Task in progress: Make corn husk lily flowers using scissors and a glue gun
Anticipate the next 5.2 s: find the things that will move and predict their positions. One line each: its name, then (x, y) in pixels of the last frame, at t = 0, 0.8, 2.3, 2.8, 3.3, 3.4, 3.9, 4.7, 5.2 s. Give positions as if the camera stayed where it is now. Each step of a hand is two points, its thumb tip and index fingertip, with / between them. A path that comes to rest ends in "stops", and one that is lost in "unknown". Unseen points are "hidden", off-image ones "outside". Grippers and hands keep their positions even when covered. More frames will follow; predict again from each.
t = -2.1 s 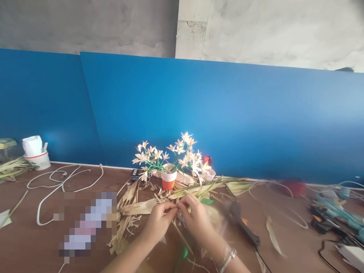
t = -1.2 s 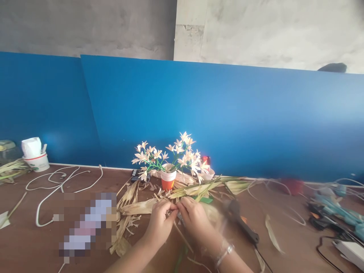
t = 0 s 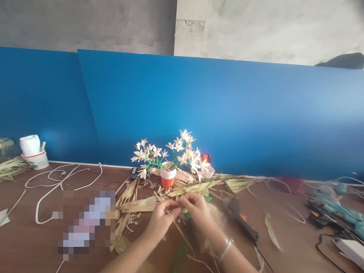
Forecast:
black hot glue gun: (239, 218) (239, 218) (239, 218) (239, 218) (235, 205) (235, 203) (192, 215) (201, 203) (193, 198)
small corn husk flower core: (179, 202) (177, 205) (176, 205) (179, 207) (178, 206) (178, 206) (176, 205) (182, 212) (183, 203)
left hand: (181, 208)/(181, 205) (182, 207)/(183, 214) (184, 209)/(185, 210) (180, 206)/(179, 211) (179, 206)/(177, 211) (178, 206)/(177, 211) (176, 204)/(175, 210) (184, 211)/(182, 215) (182, 205)/(185, 203)
right hand: (179, 197)/(182, 206) (177, 203)/(179, 208) (177, 202)/(184, 208) (198, 197)/(199, 201) unknown

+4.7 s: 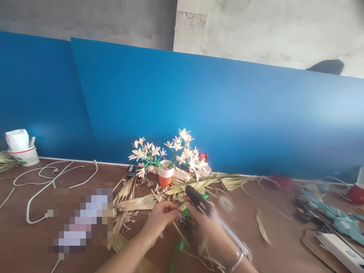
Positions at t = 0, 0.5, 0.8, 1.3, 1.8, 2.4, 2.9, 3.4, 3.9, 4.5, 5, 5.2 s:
black hot glue gun: (199, 202) (192, 197) (191, 194) (193, 193) (188, 205) (186, 209) (186, 209) (189, 209) (192, 218) (226, 210) (229, 216) (229, 216)
small corn husk flower core: (180, 210) (180, 201) (180, 204) (178, 206) (170, 198) (170, 199) (171, 199) (171, 198) (173, 206) (167, 186) (162, 184) (162, 184)
left hand: (181, 210)/(180, 213) (179, 204)/(183, 201) (181, 205)/(182, 209) (176, 207)/(178, 212) (169, 198)/(171, 204) (169, 200)/(172, 204) (169, 200)/(172, 204) (169, 200)/(173, 204) (171, 203)/(173, 210) (163, 194)/(166, 194) (160, 190)/(162, 191) (160, 190)/(163, 191)
right hand: (188, 204)/(187, 201) (182, 199)/(181, 201) (182, 195)/(182, 198) (183, 194)/(186, 200) (183, 204)/(186, 212) (181, 209)/(186, 217) (182, 210)/(186, 217) (183, 207)/(187, 217) (191, 220)/(193, 224) (233, 224)/(230, 217) (164, 229)/(159, 228) (165, 230)/(158, 232)

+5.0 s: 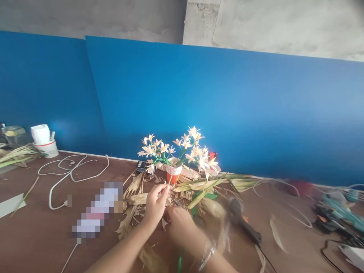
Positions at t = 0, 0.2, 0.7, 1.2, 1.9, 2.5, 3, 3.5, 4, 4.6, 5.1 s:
small corn husk flower core: (170, 181) (170, 181) (173, 186) (177, 191) (177, 191) (177, 191) (178, 191) (182, 194) stops
corn husk petal: (164, 224) (163, 225) (178, 190) (179, 190) (180, 189) (179, 189) (180, 189) (184, 191) stops
left hand: (168, 187)/(170, 188) (168, 187)/(171, 188) (172, 189)/(175, 193) (177, 193)/(180, 195) (177, 194)/(180, 196) (178, 194)/(181, 197) (178, 194)/(181, 196) (180, 195)/(182, 201) (181, 196)/(183, 196) (183, 197)/(183, 202) (183, 198)/(183, 204)
right hand: (171, 225)/(166, 224) (172, 227)/(165, 227) (180, 190)/(180, 190) (179, 190)/(181, 191) (180, 190)/(179, 191) (180, 190)/(179, 191) (181, 191)/(179, 191) (189, 182)/(184, 182) (186, 183)/(185, 189) (185, 184)/(183, 189) (184, 185)/(182, 189)

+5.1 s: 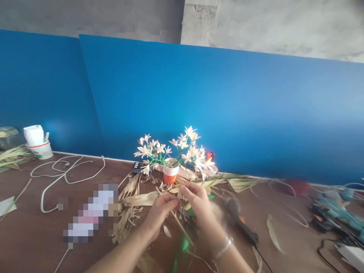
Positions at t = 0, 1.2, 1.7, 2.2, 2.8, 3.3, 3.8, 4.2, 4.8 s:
black hot glue gun: (237, 220) (237, 220) (237, 220) (219, 215) (197, 210) (191, 210) (190, 215) (190, 216) (191, 218)

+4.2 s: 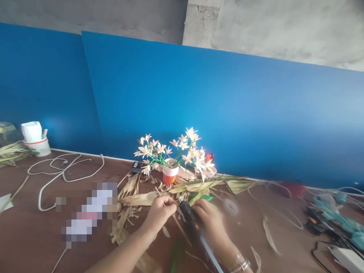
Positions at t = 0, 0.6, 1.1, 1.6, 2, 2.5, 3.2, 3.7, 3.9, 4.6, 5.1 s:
black hot glue gun: (190, 217) (191, 219) (212, 206) (235, 214) (237, 219) stops
small corn husk flower core: (179, 200) (178, 200) (182, 213) (175, 187) (174, 186) (172, 187) (174, 196) (175, 196) (176, 196) (175, 196) (175, 193)
corn husk petal: (166, 231) (166, 231) (166, 231) (166, 231) (166, 231) (172, 203) (177, 194) (177, 194) (177, 194) (177, 194) (176, 191)
left hand: (176, 206)/(177, 209) (177, 202)/(176, 208) (181, 213)/(182, 217) (170, 193)/(172, 196) (169, 191)/(171, 195) (168, 193)/(169, 197) (170, 198)/(173, 202) (171, 200)/(172, 203) (171, 201)/(173, 203) stops
right hand: (193, 216)/(190, 215) (194, 219)/(191, 216) (200, 214)/(198, 215) (247, 227)/(242, 220) (176, 226)/(170, 232) (175, 206)/(174, 208) (180, 193)/(180, 197) (181, 194)/(180, 197) (181, 194)/(181, 197) (182, 195)/(180, 198) (182, 194)/(179, 195)

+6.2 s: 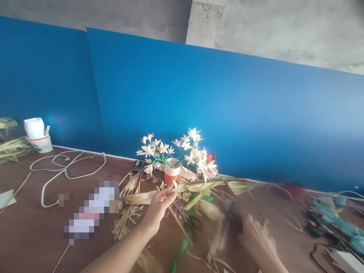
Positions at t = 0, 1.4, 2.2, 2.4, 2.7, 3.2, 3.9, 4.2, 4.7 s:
small corn husk flower core: (176, 187) (186, 210) (186, 212) (187, 210) (187, 211) (187, 211) (186, 201) (186, 201) (183, 197)
left hand: (177, 194)/(177, 196) (181, 218)/(179, 219) (182, 221)/(181, 221) (185, 219)/(183, 216) (185, 218)/(183, 217) (184, 218)/(184, 218) (184, 207)/(182, 212) (184, 211)/(182, 214) (179, 204)/(181, 207)
right hand: (248, 233)/(243, 226) (193, 222)/(181, 192) (194, 219)/(178, 199) (194, 216)/(179, 196) (195, 215)/(179, 196) (195, 215)/(178, 197) (190, 200)/(187, 185) (189, 204)/(184, 190) (188, 198)/(189, 196)

